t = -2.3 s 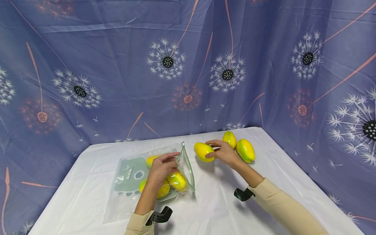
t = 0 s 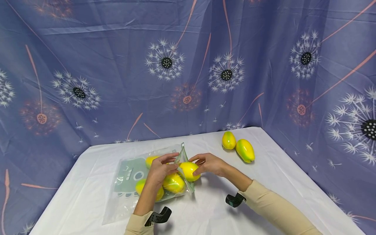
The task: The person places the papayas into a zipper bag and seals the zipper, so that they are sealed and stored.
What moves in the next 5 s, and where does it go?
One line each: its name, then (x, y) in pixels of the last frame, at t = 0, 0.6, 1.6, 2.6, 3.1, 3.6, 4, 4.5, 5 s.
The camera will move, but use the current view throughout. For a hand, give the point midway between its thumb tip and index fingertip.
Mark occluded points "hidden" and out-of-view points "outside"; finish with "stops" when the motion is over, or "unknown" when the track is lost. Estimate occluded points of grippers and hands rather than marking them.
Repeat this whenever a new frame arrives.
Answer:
yellow-green papaya: (189, 172) (187, 172) (181, 176) (176, 175) stops
yellow-green papaya: (150, 190) (147, 191) (139, 192) (132, 195) stops
yellow-green papaya: (173, 183) (171, 184) (164, 187) (159, 190) stops
right hand: (190, 169) (191, 171) (186, 174) (182, 171) (186, 167) (208, 151) (227, 144) (245, 144) (250, 146)

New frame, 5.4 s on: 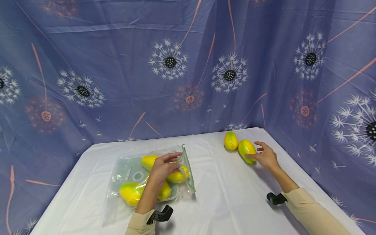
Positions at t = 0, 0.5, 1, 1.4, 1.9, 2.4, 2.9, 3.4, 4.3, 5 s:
yellow-green papaya: (247, 151) (247, 151) (247, 151) (248, 150) (248, 145) (238, 142) (219, 151) (211, 156) (204, 168) (201, 171)
right hand: (252, 149) (252, 151) (252, 151) (253, 150) (253, 145) (242, 142) (223, 150) (214, 157) (208, 168) (204, 170)

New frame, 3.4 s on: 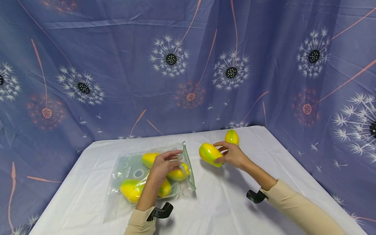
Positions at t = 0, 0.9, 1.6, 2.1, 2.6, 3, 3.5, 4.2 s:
yellow-green papaya: (177, 172) (177, 172) (177, 172) (173, 173) (170, 172) (167, 170) (164, 169) (162, 166)
yellow-green papaya: (211, 155) (205, 167) (202, 169) (198, 169) (194, 169) (192, 169) (191, 170) (185, 174)
yellow-green papaya: (133, 191) (133, 191) (133, 191) (132, 191) (129, 192) (128, 193) stops
yellow-green papaya: (161, 187) (161, 187) (161, 187) (158, 185) (155, 183) (153, 183) (151, 182) (149, 181)
yellow-green papaya: (154, 161) (154, 161) (153, 160) (150, 159) (146, 159) (144, 159) (142, 159) (141, 159)
right hand: (215, 155) (208, 166) (205, 168) (200, 169) (197, 169) (195, 169) (193, 170) (191, 172)

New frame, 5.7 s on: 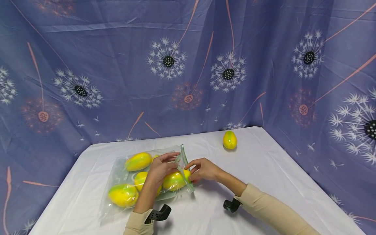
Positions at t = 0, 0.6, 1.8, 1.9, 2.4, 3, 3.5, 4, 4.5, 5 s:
yellow-green papaya: (230, 140) (230, 140) (230, 140) (230, 140) (230, 140) (229, 140) (229, 140) (230, 140) (224, 137) (213, 139)
right hand: (186, 176) (189, 173) (228, 137) (229, 136) (232, 136) (231, 138) (232, 139) (233, 139) (227, 137) (215, 139)

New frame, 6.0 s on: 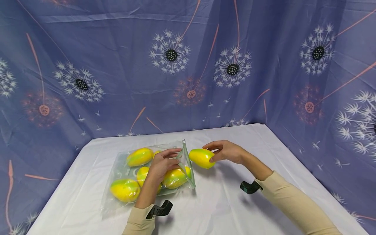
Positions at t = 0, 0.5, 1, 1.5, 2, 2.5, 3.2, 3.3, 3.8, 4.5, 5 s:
yellow-green papaya: (176, 178) (176, 178) (174, 179) (171, 181) (169, 182) (168, 182) (166, 182) (166, 182) (165, 183) (164, 183) (162, 185)
yellow-green papaya: (202, 158) (204, 166) (202, 169) (198, 171) (195, 171) (192, 170) (188, 167) (188, 166) (184, 166) (180, 168) (177, 169)
right hand: (207, 156) (208, 163) (207, 167) (201, 169) (197, 169) (195, 168) (191, 164) (190, 164) (188, 165) (186, 167) (185, 169)

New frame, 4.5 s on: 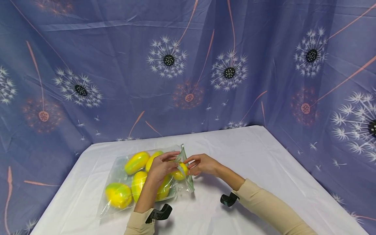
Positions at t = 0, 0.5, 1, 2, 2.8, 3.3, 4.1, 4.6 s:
left hand: (178, 159) (178, 159) (180, 155) (187, 152) (183, 140) (180, 144) stops
right hand: (185, 170) (184, 172) (193, 165) (200, 160) (200, 157) (201, 156) (193, 150) (185, 145)

